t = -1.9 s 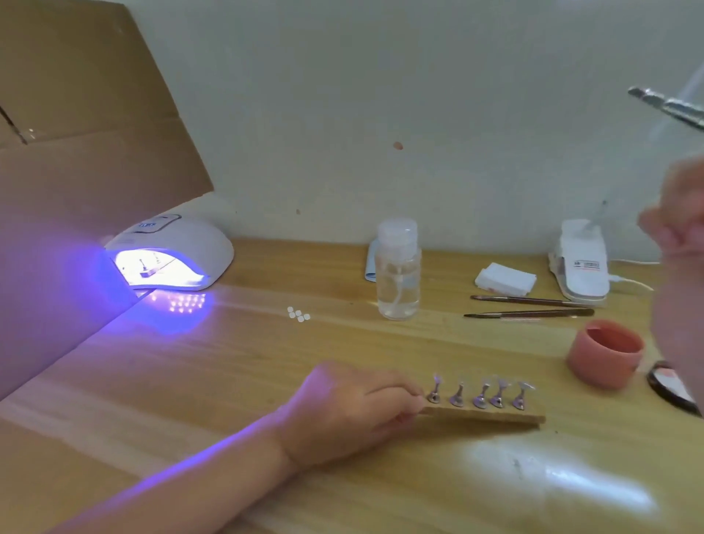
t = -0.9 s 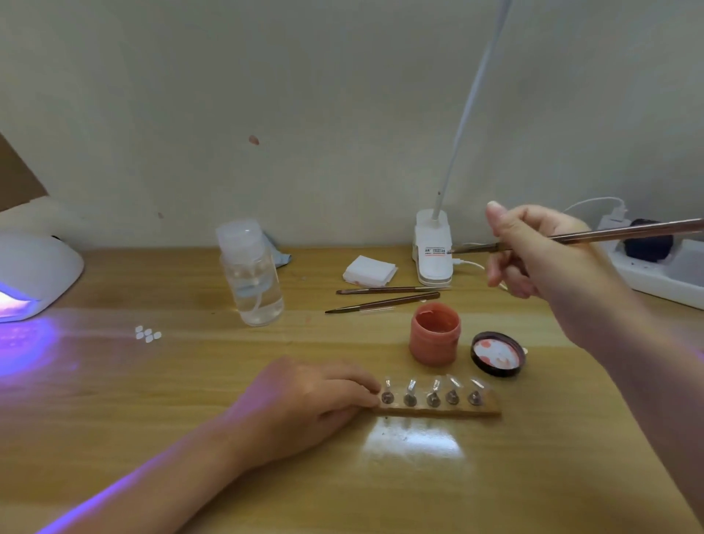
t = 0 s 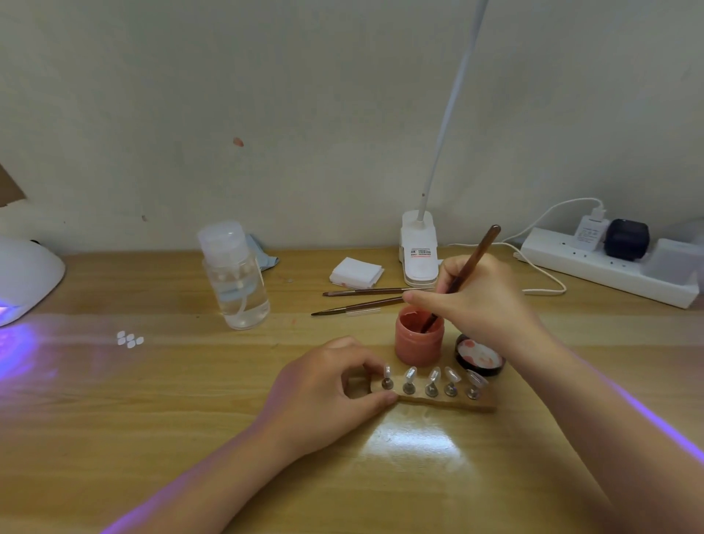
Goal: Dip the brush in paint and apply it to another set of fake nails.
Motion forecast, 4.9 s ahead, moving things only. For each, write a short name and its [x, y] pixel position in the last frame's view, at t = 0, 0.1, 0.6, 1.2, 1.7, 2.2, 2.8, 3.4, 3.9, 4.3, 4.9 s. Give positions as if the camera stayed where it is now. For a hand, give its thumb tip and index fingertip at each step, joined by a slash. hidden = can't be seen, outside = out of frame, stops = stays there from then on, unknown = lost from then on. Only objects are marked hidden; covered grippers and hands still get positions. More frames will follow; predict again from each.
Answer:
rose-gold nail brush: [461, 279] [457, 281] [496, 260] [508, 261] [510, 260] [584, 228] [609, 491] [570, 491] [573, 490] [557, 481] [580, 487]
fake nail on metal stand: [387, 378] [387, 378] [382, 381] [382, 384] [383, 383] [383, 385] [403, 407] [406, 415] stops
left hand: [402, 400]/[395, 381] [402, 398]/[397, 380] [395, 405]/[390, 385] [396, 406]/[390, 385] [395, 403]/[388, 387] [395, 401]/[400, 386] [417, 417]/[425, 412] [409, 417]/[429, 414] stops
right hand: [398, 288]/[438, 303] [398, 291]/[437, 307] [435, 263]/[469, 280] [448, 266]/[484, 278] [448, 263]/[483, 276] [501, 199]/[535, 236] [492, 393]/[481, 420] [483, 402]/[451, 433] [485, 403]/[452, 443] [479, 400]/[445, 429] [496, 402]/[459, 448]

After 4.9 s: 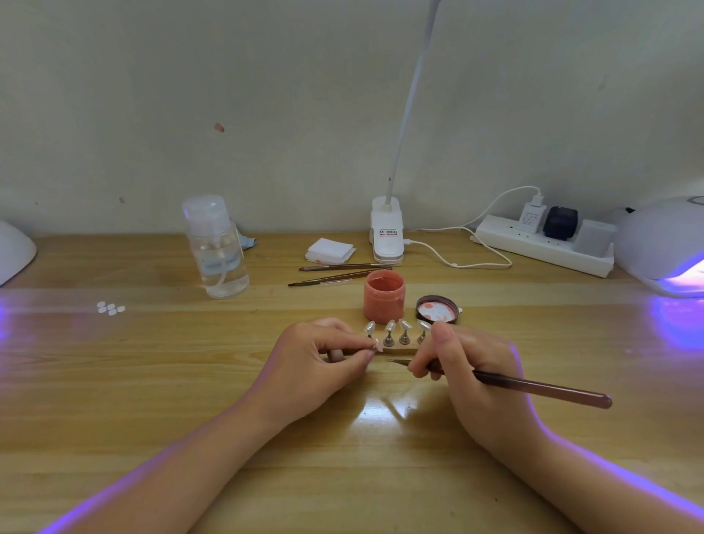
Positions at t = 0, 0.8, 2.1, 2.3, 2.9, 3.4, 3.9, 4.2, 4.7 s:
rose-gold nail brush: [499, 381] [496, 379] [496, 383] [485, 381] [495, 385] [498, 381] [495, 378] [487, 376] [486, 376]
left hand: [372, 354]/[388, 342] [372, 352]/[389, 342] [377, 355]/[376, 350] stops
right hand: [438, 322]/[412, 369] [438, 324]/[413, 371] [435, 320]/[407, 361] [426, 324]/[401, 358] [431, 327]/[407, 376] [436, 325]/[409, 373] [437, 322]/[406, 366] [431, 322]/[401, 361] [433, 322]/[400, 361]

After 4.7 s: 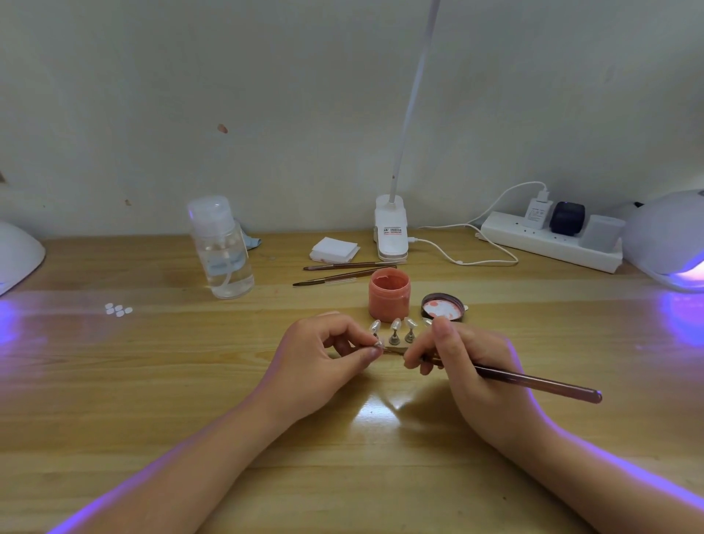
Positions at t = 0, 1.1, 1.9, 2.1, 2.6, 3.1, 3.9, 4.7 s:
rose-gold nail brush: [493, 373] [487, 374] [504, 375] [491, 377] [492, 375] [513, 370] [510, 368] [520, 360]
fake nail on metal stand: [373, 346] [376, 343] [375, 346] [375, 346] [376, 345] [365, 336] [356, 328] [352, 320]
left hand: [379, 353]/[381, 348] [377, 349]/[392, 337] [377, 353]/[389, 345] [377, 352]/[390, 344] [379, 349]/[394, 340] [379, 339]/[380, 332] [371, 333]/[367, 322] [387, 341]/[382, 334]
right hand: [438, 320]/[406, 359] [428, 318]/[403, 347] [446, 320]/[416, 364] [424, 322]/[404, 352] [426, 320]/[407, 353] [462, 312]/[427, 353] [452, 311]/[421, 354] [464, 304]/[432, 343]

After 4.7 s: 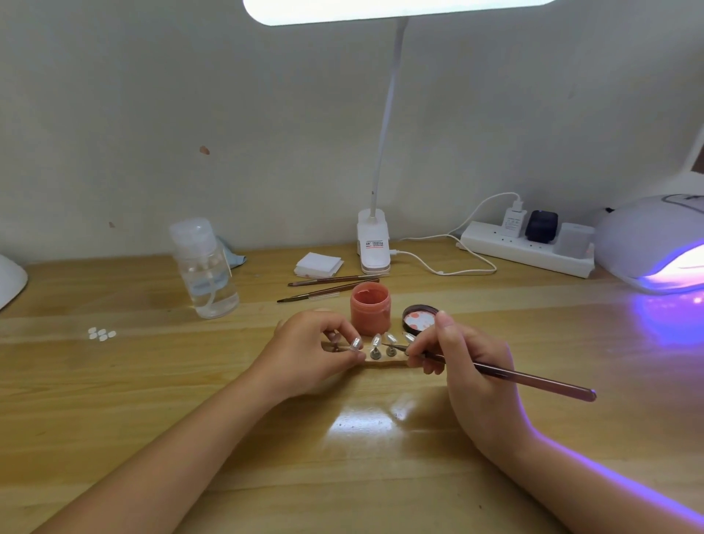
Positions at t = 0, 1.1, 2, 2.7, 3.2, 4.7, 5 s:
rose-gold nail brush: [489, 370] [493, 361] [386, 258] [434, 243] [470, 244] [453, 384] [453, 385]
fake nail on metal stand: [354, 346] [338, 330] [339, 340] [348, 343] [349, 346] [356, 355] [355, 355]
left hand: [368, 354]/[362, 348] [353, 334]/[344, 331] [353, 348]/[361, 337] [357, 355]/[363, 346] [357, 356]/[366, 346] [358, 362]/[370, 346] [359, 362]/[371, 346]
right hand: [436, 318]/[407, 357] [427, 301]/[416, 326] [355, 280]/[370, 280] [403, 249]/[412, 260] [426, 232]/[435, 254] [395, 329]/[374, 362] [395, 328]/[374, 358]

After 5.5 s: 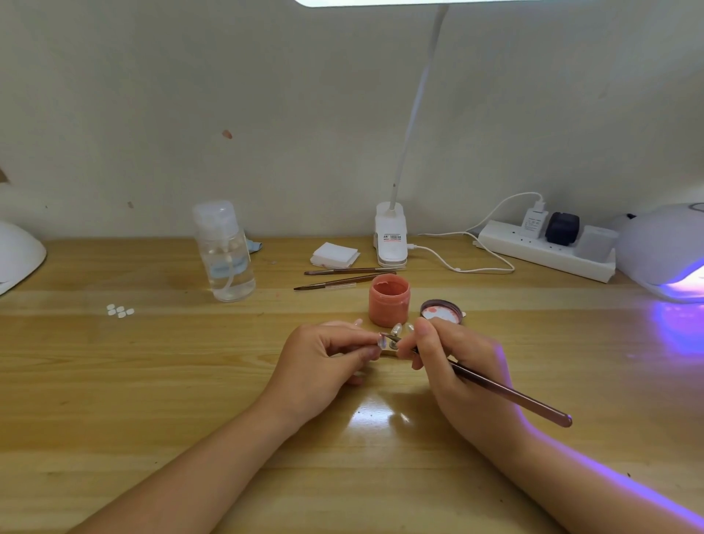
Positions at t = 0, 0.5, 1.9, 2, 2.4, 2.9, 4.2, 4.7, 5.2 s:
rose-gold nail brush: [477, 378] [478, 378] [491, 373] [484, 372] [490, 375] [486, 379] [483, 380] [477, 380] [476, 373]
right hand: [419, 317]/[394, 346] [419, 319]/[396, 349] [433, 314]/[405, 347] [431, 314]/[402, 345] [433, 316]/[407, 352] [427, 318]/[405, 351] [416, 324]/[397, 362] [411, 324]/[394, 354] [414, 322]/[396, 353]

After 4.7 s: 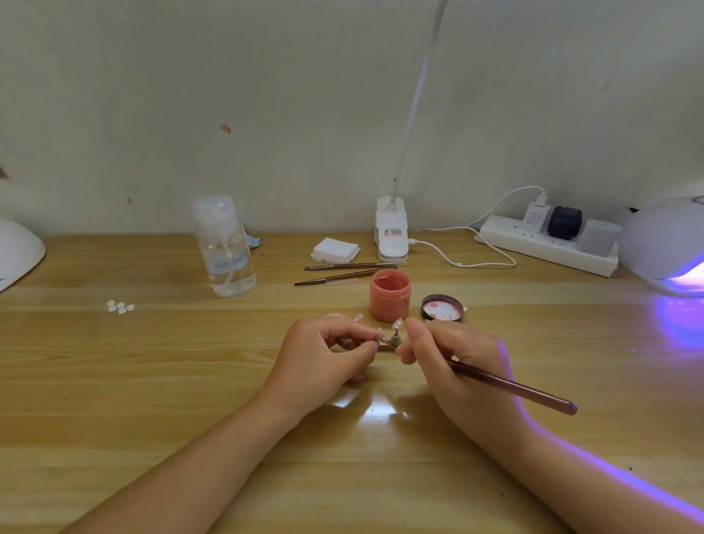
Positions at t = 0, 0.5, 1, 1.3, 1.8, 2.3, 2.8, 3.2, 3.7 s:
rose-gold nail brush: [479, 374] [478, 368] [478, 368] [481, 372] [487, 368] [490, 363] stops
right hand: [412, 319]/[396, 349] [415, 317]/[397, 348] [414, 315]/[396, 347] [419, 312]/[399, 339] [426, 315]/[405, 352] [436, 312]/[408, 351] [436, 312]/[410, 354] [429, 314]/[404, 353] [429, 313]/[404, 353]

